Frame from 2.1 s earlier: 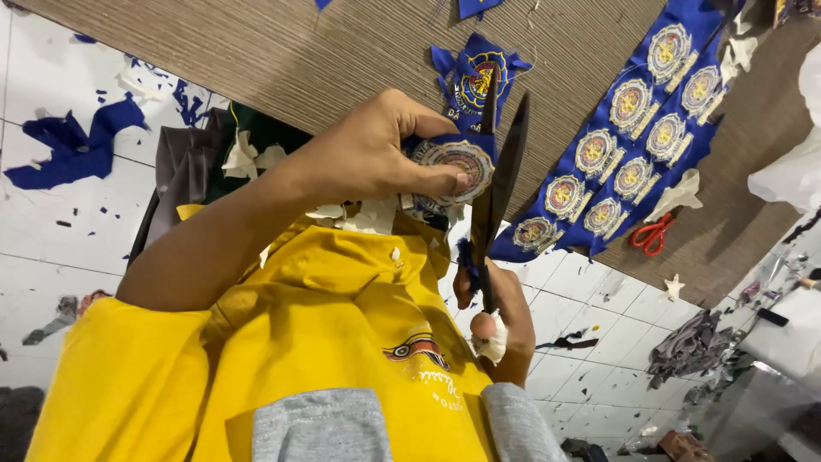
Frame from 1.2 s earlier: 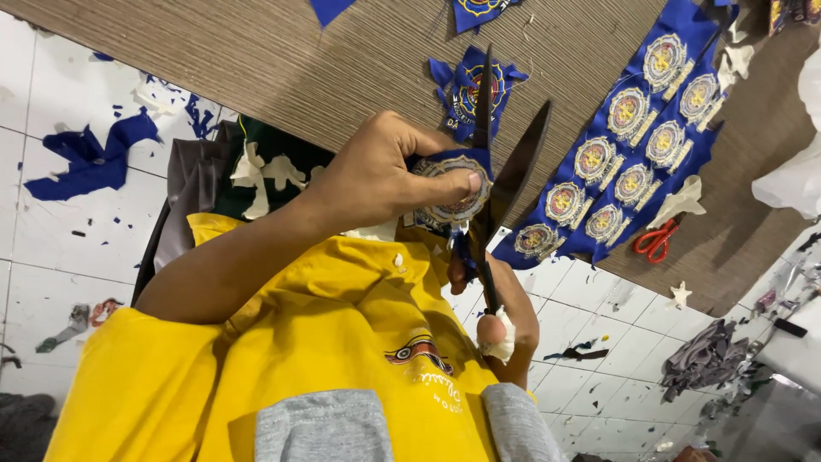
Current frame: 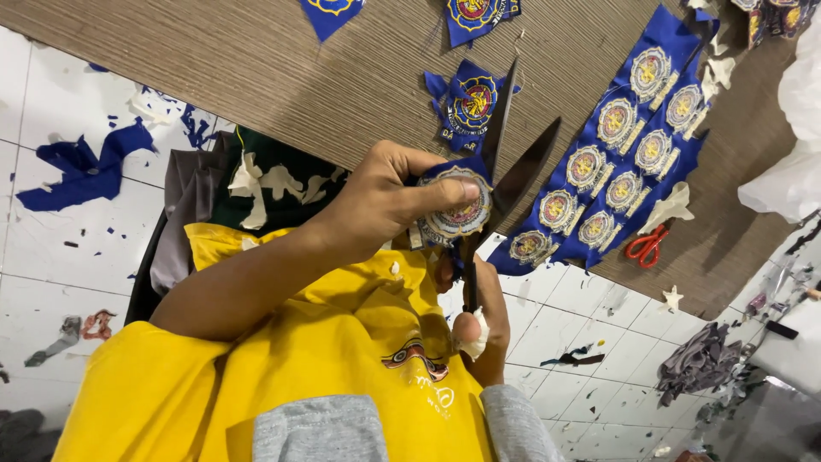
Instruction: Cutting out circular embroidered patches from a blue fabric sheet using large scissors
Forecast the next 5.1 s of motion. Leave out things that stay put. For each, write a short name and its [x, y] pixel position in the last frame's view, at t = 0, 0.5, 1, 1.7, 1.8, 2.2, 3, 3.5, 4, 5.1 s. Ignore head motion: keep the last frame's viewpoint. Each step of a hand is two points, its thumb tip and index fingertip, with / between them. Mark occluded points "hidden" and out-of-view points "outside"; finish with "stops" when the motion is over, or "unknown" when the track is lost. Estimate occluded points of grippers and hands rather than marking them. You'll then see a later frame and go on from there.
round embroidered patch: [454, 201] [455, 185] [446, 154] [436, 138] [434, 142] [424, 138] [423, 144] [421, 148] [418, 145] [432, 159]
large black scissors: [477, 226] [488, 205] [480, 203] [461, 237] [461, 240] [471, 226] [460, 259] [460, 230] [458, 225] [466, 218]
left hand: [478, 188]/[475, 205] [466, 178]/[471, 179] [451, 162]/[442, 145] [446, 173]/[434, 122] [449, 172]/[433, 128] [433, 165]/[421, 125] [444, 172]/[426, 140] [447, 182]/[434, 144] [443, 174]/[429, 148] [454, 184]/[441, 159]
right hand: [467, 319]/[442, 269] [466, 299]/[445, 274] [460, 300]/[434, 268] [482, 348]/[440, 314] [480, 348]/[440, 317] [492, 321]/[448, 311] [482, 358]/[449, 322] [483, 339]/[446, 309] [475, 332]/[443, 307] [475, 332]/[445, 299]

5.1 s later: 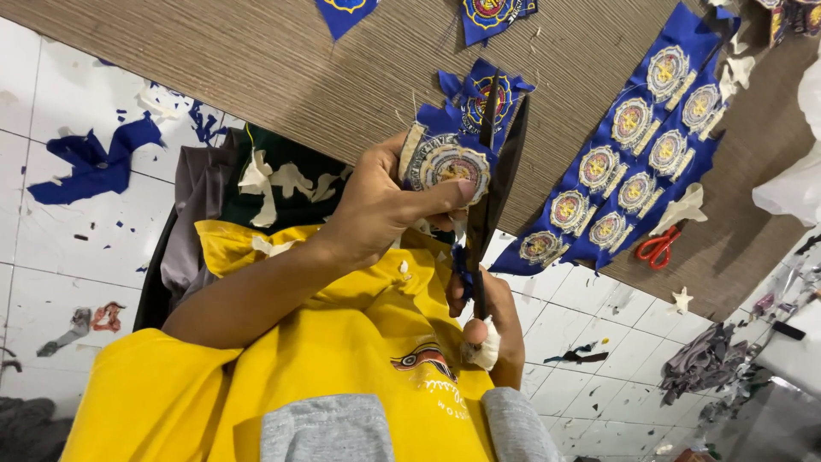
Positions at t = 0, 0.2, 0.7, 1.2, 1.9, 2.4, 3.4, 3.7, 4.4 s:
round embroidered patch: [448, 163] [450, 162] [455, 161] [452, 158] [455, 170] [459, 170] [454, 167] [456, 168] [465, 184]
left hand: [471, 188]/[457, 162] [473, 188]/[460, 168] [472, 189]/[464, 165] [463, 192]/[455, 181] [481, 184]/[467, 172] [484, 185]/[475, 174] [470, 188]/[450, 190] [478, 186]/[454, 189] [489, 186]/[482, 188]
right hand: [488, 336]/[456, 301] [487, 337]/[457, 302] [492, 341]/[463, 308] [488, 343]/[468, 313] [486, 331]/[452, 291] [485, 328]/[454, 290] [484, 337]/[459, 307] [488, 338]/[457, 301] [482, 326]/[444, 285]

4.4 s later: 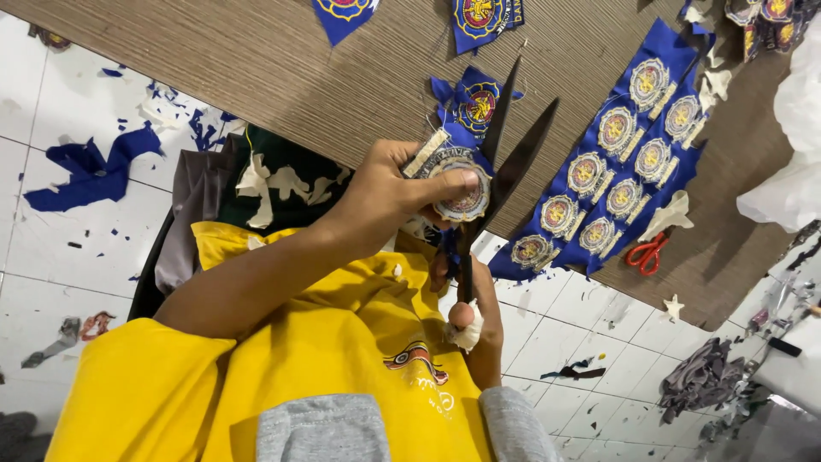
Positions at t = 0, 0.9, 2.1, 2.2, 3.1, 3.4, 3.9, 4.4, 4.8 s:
round embroidered patch: [453, 178] [432, 133] [435, 145] [435, 145] [448, 167] [450, 168] [449, 158] [449, 151] [461, 166]
left hand: [476, 179]/[470, 183] [445, 153]/[440, 132] [446, 171]/[437, 135] [446, 170]/[439, 134] [459, 183]/[444, 167] [457, 184]/[439, 172] [457, 184]/[438, 175] [450, 173]/[444, 150] [462, 179]/[437, 168]
right hand: [469, 314]/[434, 282] [477, 326]/[445, 295] [474, 332]/[446, 303] [471, 329]/[447, 303] [471, 328]/[444, 297] [472, 330]/[449, 301] [483, 328]/[455, 304] [473, 321]/[449, 296] [470, 325]/[446, 296]

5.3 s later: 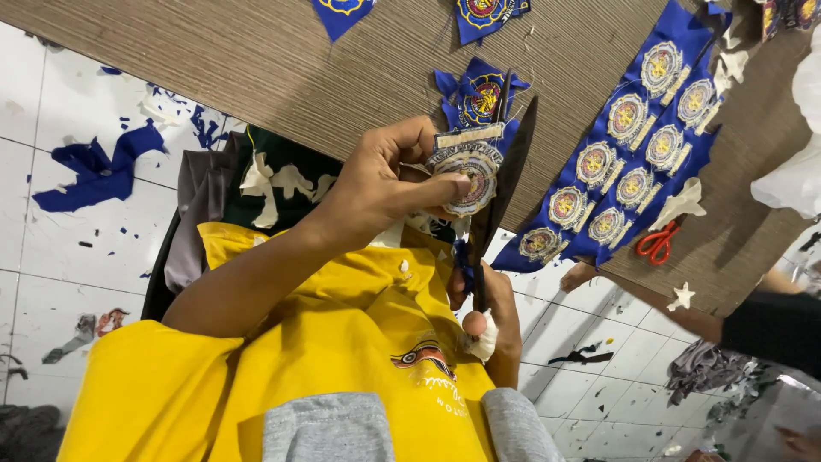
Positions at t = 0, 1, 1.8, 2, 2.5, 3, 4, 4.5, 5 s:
round embroidered patch: [467, 172] [467, 170] [466, 178] [464, 177] [454, 141] [432, 134] [453, 146] [451, 146] [455, 141]
large black scissors: [484, 226] [484, 223] [483, 231] [482, 231] [476, 233] [506, 231] [479, 220] [479, 220] [503, 218]
left hand: [468, 183]/[422, 175] [469, 183]/[429, 172] [466, 190]/[437, 176] [465, 189]/[430, 174] [459, 163]/[459, 151] [442, 144]/[438, 139] [476, 172]/[455, 146] [473, 177]/[461, 146] [462, 155]/[455, 145]
right hand: [487, 329]/[456, 296] [478, 322]/[461, 293] [497, 335]/[456, 306] [493, 334]/[461, 302] [495, 337]/[455, 303] [516, 328]/[471, 298] [489, 322]/[463, 290] [487, 322]/[466, 294] [512, 317]/[471, 284]

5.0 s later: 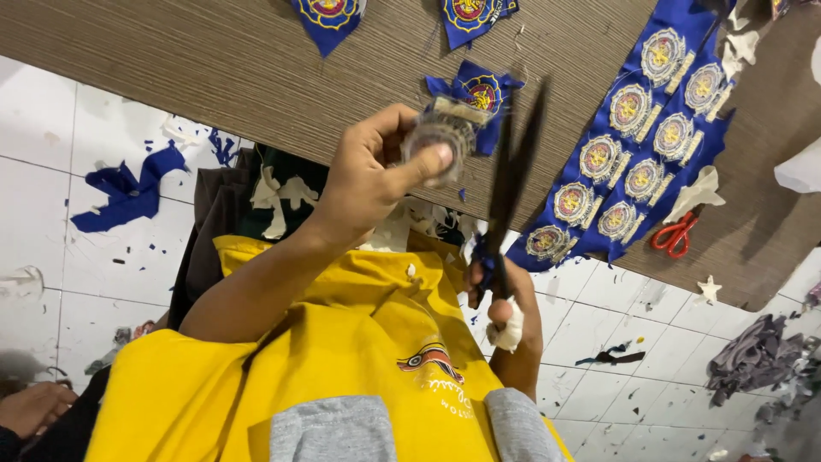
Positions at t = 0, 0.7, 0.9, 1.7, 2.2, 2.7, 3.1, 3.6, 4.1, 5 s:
round embroidered patch: [441, 142] [464, 206] [446, 152] [424, 122] [421, 127] [423, 129] [426, 137] [434, 155] [446, 173] [450, 171]
large black scissors: [500, 216] [615, 162] [603, 177] [516, 218] [517, 223] [543, 225] [541, 226] [496, 243] [480, 227] [479, 222]
left hand: [448, 156]/[442, 147] [473, 212]/[460, 192] [460, 163]/[440, 151] [429, 135]/[420, 88] [431, 140]/[429, 115] [431, 144]/[430, 120] [435, 150]/[437, 111] [447, 163]/[438, 123] [461, 178]/[441, 139] [462, 177]/[436, 136]
right hand: [510, 315]/[473, 283] [490, 210]/[512, 217] [486, 228]/[502, 236] [477, 276]/[535, 280] [483, 275]/[538, 291] [494, 294]/[534, 284] [493, 273]/[526, 279] [517, 341]/[479, 311] [492, 336]/[463, 307] [486, 320]/[465, 304]

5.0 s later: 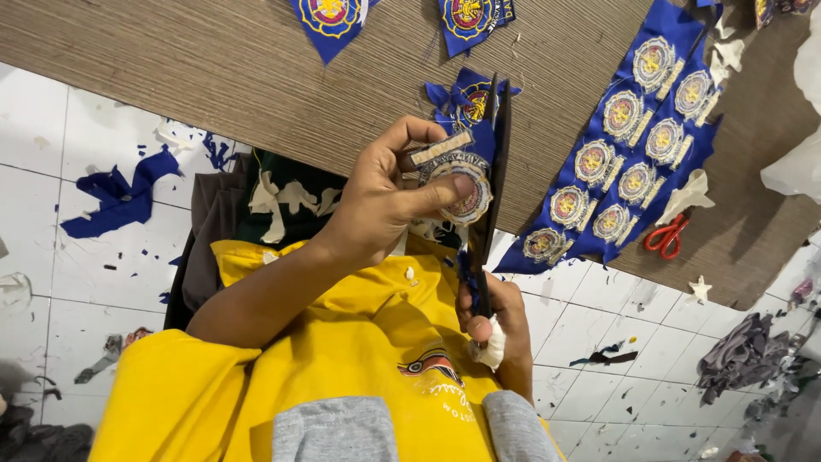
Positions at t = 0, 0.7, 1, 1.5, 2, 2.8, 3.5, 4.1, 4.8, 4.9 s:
round embroidered patch: [454, 180] [445, 175] [446, 175] [442, 173] [436, 174] [443, 194] [437, 196] [434, 192] stops
left hand: [467, 186]/[441, 146] [464, 182]/[455, 161] [465, 180]/[453, 163] [464, 181]/[446, 159] [458, 182]/[442, 155] [463, 198]/[459, 190] [459, 205]/[452, 197] [452, 200]/[433, 205] [454, 196]/[463, 143] [454, 187]/[460, 151]
right hand: [489, 324]/[467, 309] [496, 347]/[464, 316] [494, 344]/[465, 315] [492, 342]/[471, 313] [498, 331]/[475, 318] [482, 348]/[464, 309] [501, 339]/[471, 315] [492, 330]/[472, 318] [493, 343]/[459, 315] [488, 343]/[457, 311]

